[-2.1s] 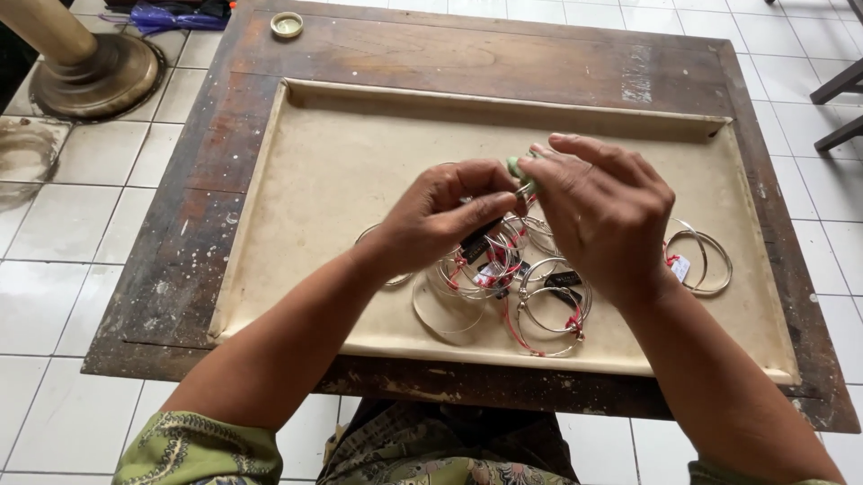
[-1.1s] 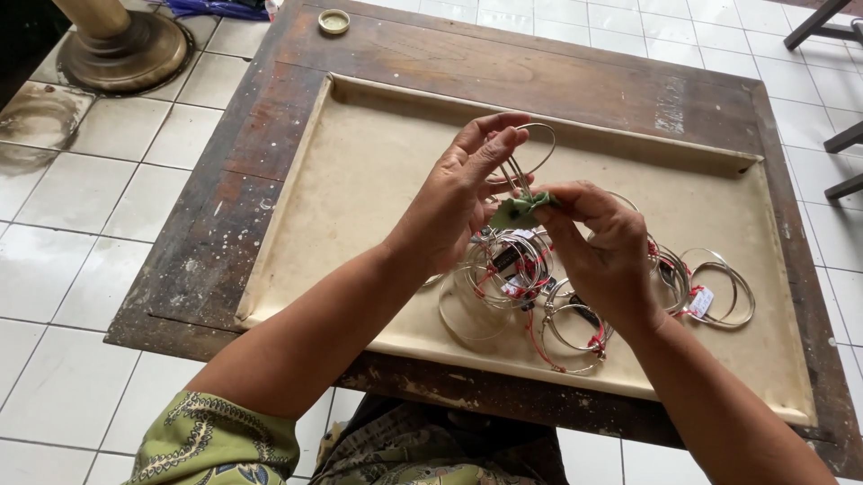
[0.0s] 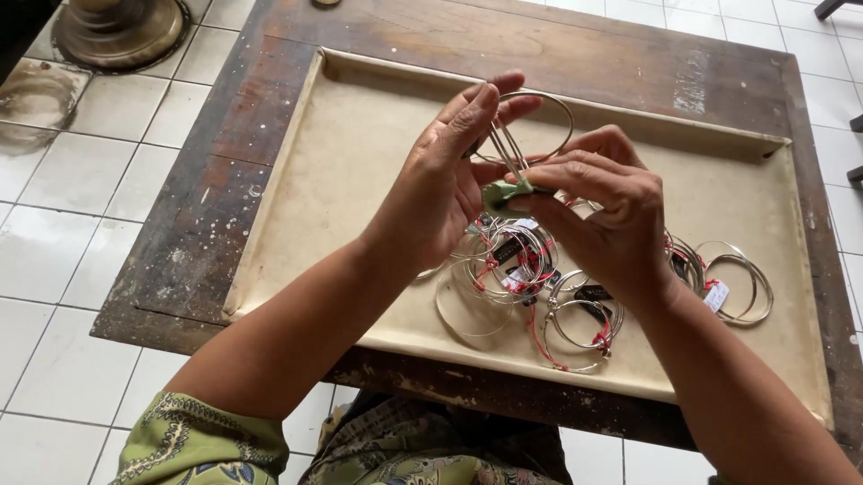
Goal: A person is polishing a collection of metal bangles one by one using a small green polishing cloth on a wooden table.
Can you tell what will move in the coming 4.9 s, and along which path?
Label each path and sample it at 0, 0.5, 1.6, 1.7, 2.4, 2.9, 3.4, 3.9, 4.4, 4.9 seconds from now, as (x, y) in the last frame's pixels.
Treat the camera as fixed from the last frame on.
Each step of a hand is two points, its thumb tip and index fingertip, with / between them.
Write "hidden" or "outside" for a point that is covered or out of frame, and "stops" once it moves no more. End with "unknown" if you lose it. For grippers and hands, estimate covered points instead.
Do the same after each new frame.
small green polishing cloth: (507, 195) (513, 193) (521, 209) (516, 212) (503, 203) (501, 202) (519, 192) (510, 185) (507, 198) (504, 191)
bunch of silver bangles tied with red string: (519, 136) (519, 129) (521, 131) (524, 139) (504, 134) (496, 139) (497, 136) (505, 136) stops
left hand: (486, 98)/(524, 82) (486, 103)/(522, 93) (537, 149)/(519, 97) (536, 154)/(517, 100) (475, 84)/(527, 79) (474, 82)/(525, 99) (529, 133)/(505, 66) (483, 98)/(520, 81) (484, 99)/(526, 99) (488, 102)/(520, 90)
right hand: (516, 200)/(517, 181) (529, 192)/(533, 165) (527, 194)/(527, 167) (520, 178)/(517, 179) (508, 198)/(506, 180) (498, 201)/(502, 184) (533, 170)/(525, 163) (514, 179)/(518, 172) (513, 196)/(515, 178) (506, 190)/(513, 179)

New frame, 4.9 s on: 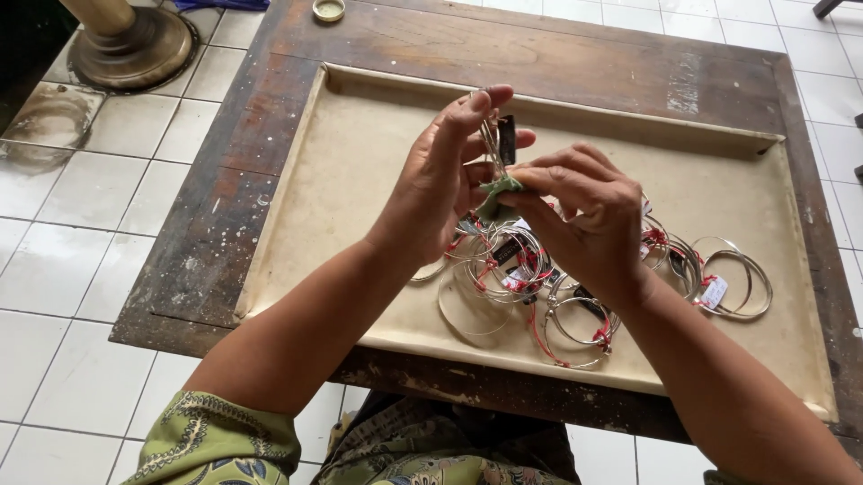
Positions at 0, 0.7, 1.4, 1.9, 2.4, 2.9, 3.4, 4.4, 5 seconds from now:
small green polishing cloth: (498, 193) (499, 208) (500, 203) (495, 217) (569, 150) (570, 141) (558, 150) (576, 129) (556, 164)
bunch of silver bangles tied with red string: (496, 144) (499, 144) (493, 149) (487, 151) (553, 157) (560, 159) (550, 162) (517, 128) (502, 141)
left hand: (478, 108)/(511, 97) (474, 99)/(533, 133) (477, 101)/(517, 102) (471, 98)/(529, 140) (543, 172)/(562, 184) (547, 182)/(554, 194) (541, 166)/(559, 188) (532, 166)/(530, 152) (528, 194)/(526, 190)
right hand: (499, 191)/(505, 180) (501, 198)/(505, 191) (506, 189)/(506, 183) (495, 209)/(494, 198) (577, 133)/(579, 124) (585, 122)/(587, 111) (570, 128)/(561, 122) (595, 127)/(584, 116) (556, 153)/(543, 156)

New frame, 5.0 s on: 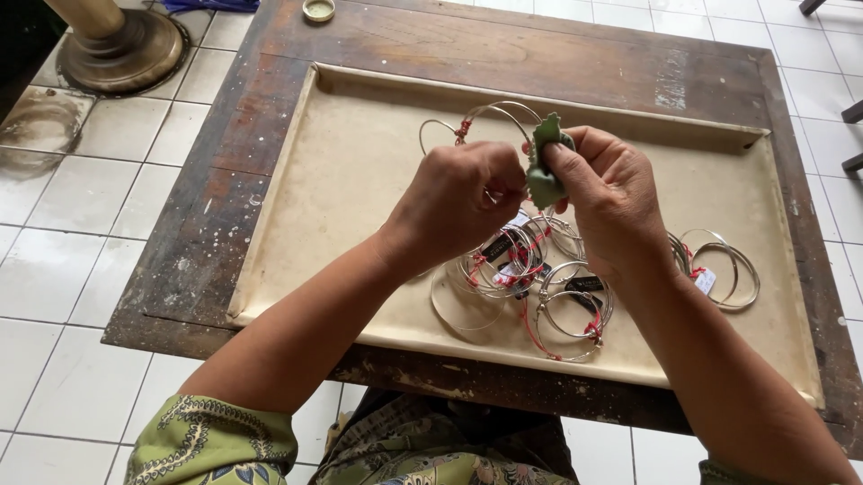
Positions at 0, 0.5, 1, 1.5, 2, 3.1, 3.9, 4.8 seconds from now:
small green polishing cloth: (546, 160) (553, 158) (536, 149) (556, 136) (542, 147) (591, 111) (569, 138) (578, 149)
bunch of silver bangles tied with red string: (492, 139) (521, 167) (494, 105) (514, 147) (491, 114) (501, 140) (534, 162) (552, 205)
left hand: (519, 191)/(516, 187) (517, 215)/(518, 224) (524, 162)/(517, 163) (524, 210)/(520, 218) (528, 174)/(530, 176) (523, 186)/(530, 183) (535, 163)/(528, 106) (542, 188)/(543, 189)
right hand: (546, 150)/(533, 153) (553, 157)/(544, 159) (538, 156)/(516, 159) (555, 124)/(536, 142) (546, 138)/(517, 141) (612, 101)/(592, 80) (552, 143)/(561, 114) (576, 163)/(583, 149)

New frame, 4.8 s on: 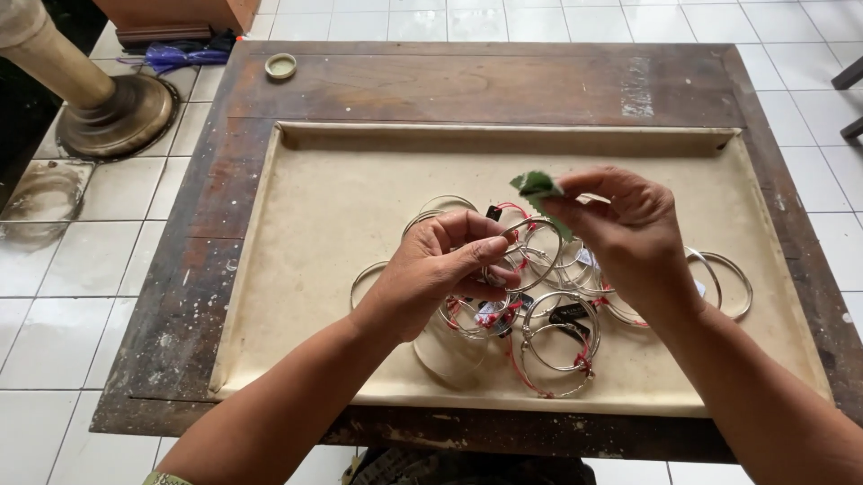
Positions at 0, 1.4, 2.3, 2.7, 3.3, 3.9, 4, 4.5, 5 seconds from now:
small green polishing cloth: (539, 193) (522, 223) (511, 226) (518, 217) (536, 221) (528, 220) (515, 230) (534, 202) (531, 213)
bunch of silver bangles tied with red string: (519, 253) (513, 262) (504, 263) (539, 251) (536, 265) (519, 256) (509, 262) (539, 243) (512, 237)
left hand: (506, 240)/(511, 236) (524, 259)/(520, 259) (529, 278)/(535, 276) (553, 311)/(548, 314) (541, 288)/(535, 299) (520, 262)/(532, 271) (513, 258)/(522, 272) (541, 272)/(547, 271) (505, 243)/(517, 254)
right hand: (540, 207)/(545, 193) (547, 223)/(519, 215) (540, 254)/(510, 245) (532, 223)/(522, 212) (556, 219)/(535, 218) (548, 221)/(522, 212) (533, 248)/(512, 246) (553, 208)/(546, 192) (551, 211)/(539, 197)

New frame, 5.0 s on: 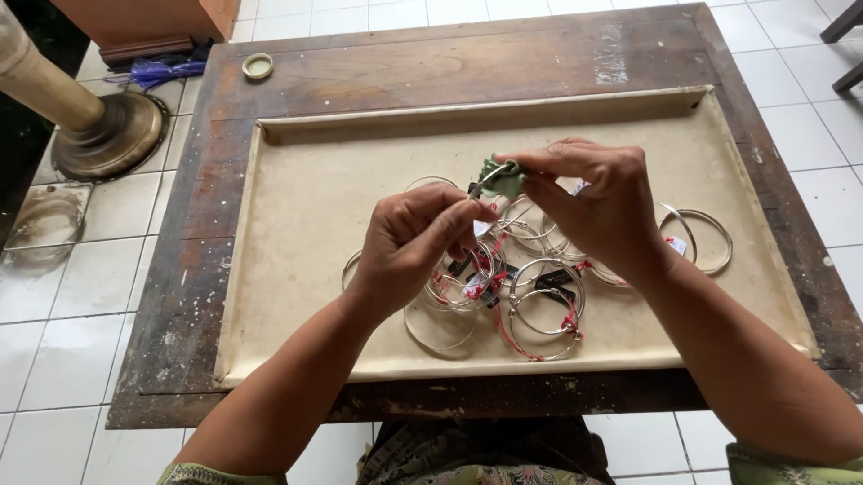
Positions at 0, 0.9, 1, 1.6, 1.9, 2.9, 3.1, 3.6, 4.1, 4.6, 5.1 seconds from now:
small green polishing cloth: (500, 178) (563, 111) (552, 118) (505, 185) (512, 167) (451, 232) (509, 159) (506, 166) (498, 186) (491, 191) (509, 169)
bunch of silver bangles tied with red string: (483, 202) (469, 163) (452, 156) (447, 159) (440, 167) (386, 121) (414, 134) (487, 179) (479, 210) (477, 227) (497, 219)
left hand: (475, 208)/(489, 218) (464, 197)/(456, 192) (463, 196)/(450, 190) (489, 215)/(462, 219) (505, 232)/(480, 231) (443, 174)/(414, 192) (468, 201)/(446, 212) (504, 240)/(495, 256) (463, 195)/(461, 143) (477, 212)/(479, 212) (492, 231)/(488, 236)
right hand: (520, 174)/(505, 161) (579, 119)/(574, 103) (572, 129)/(555, 109) (500, 208)/(499, 178) (529, 189)/(537, 165) (467, 245)/(465, 235) (534, 173)/(539, 163) (507, 181)/(524, 166) (505, 193)/(512, 204) (502, 197)/(513, 208) (519, 169)/(537, 194)

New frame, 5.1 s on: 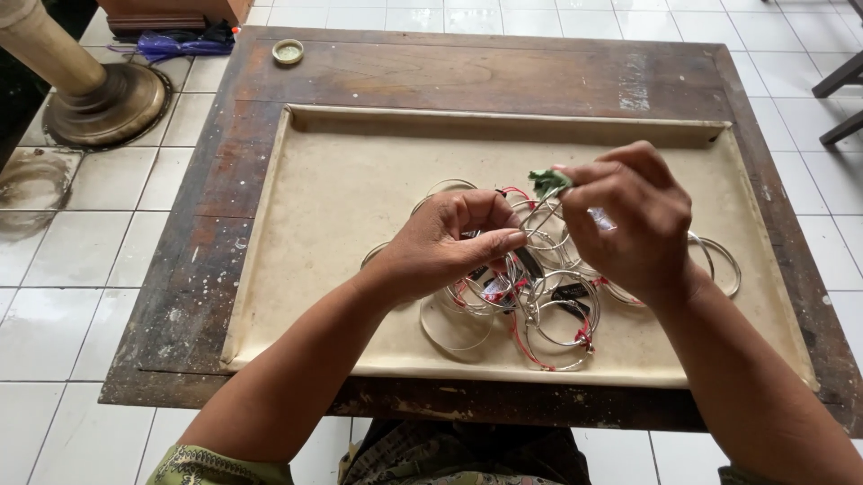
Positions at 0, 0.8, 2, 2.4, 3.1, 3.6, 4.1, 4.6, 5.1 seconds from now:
small green polishing cloth: (549, 182) (544, 186) (538, 192) (515, 206) (525, 207) (549, 174) (562, 166) (540, 185) (533, 186)
bunch of silver bangles tied with red string: (531, 229) (529, 230) (527, 234) (520, 244) (518, 249) (546, 217) (538, 212) (519, 228) (513, 228)
left hand: (526, 240)/(520, 245) (521, 227)/(525, 229) (524, 237)/(526, 238) (521, 236)/(523, 241) (523, 238)/(521, 244) (535, 250)/(535, 256) (527, 235)/(534, 235) (521, 221)/(530, 216) (514, 227)/(518, 231)
right hand: (559, 183)/(574, 209) (555, 187)/(561, 203) (547, 192)/(562, 207) (524, 215)/(534, 232) (530, 224)/(536, 250) (555, 178)/(599, 178) (583, 163)/(593, 189) (549, 191)/(566, 221) (546, 187)/(580, 170)

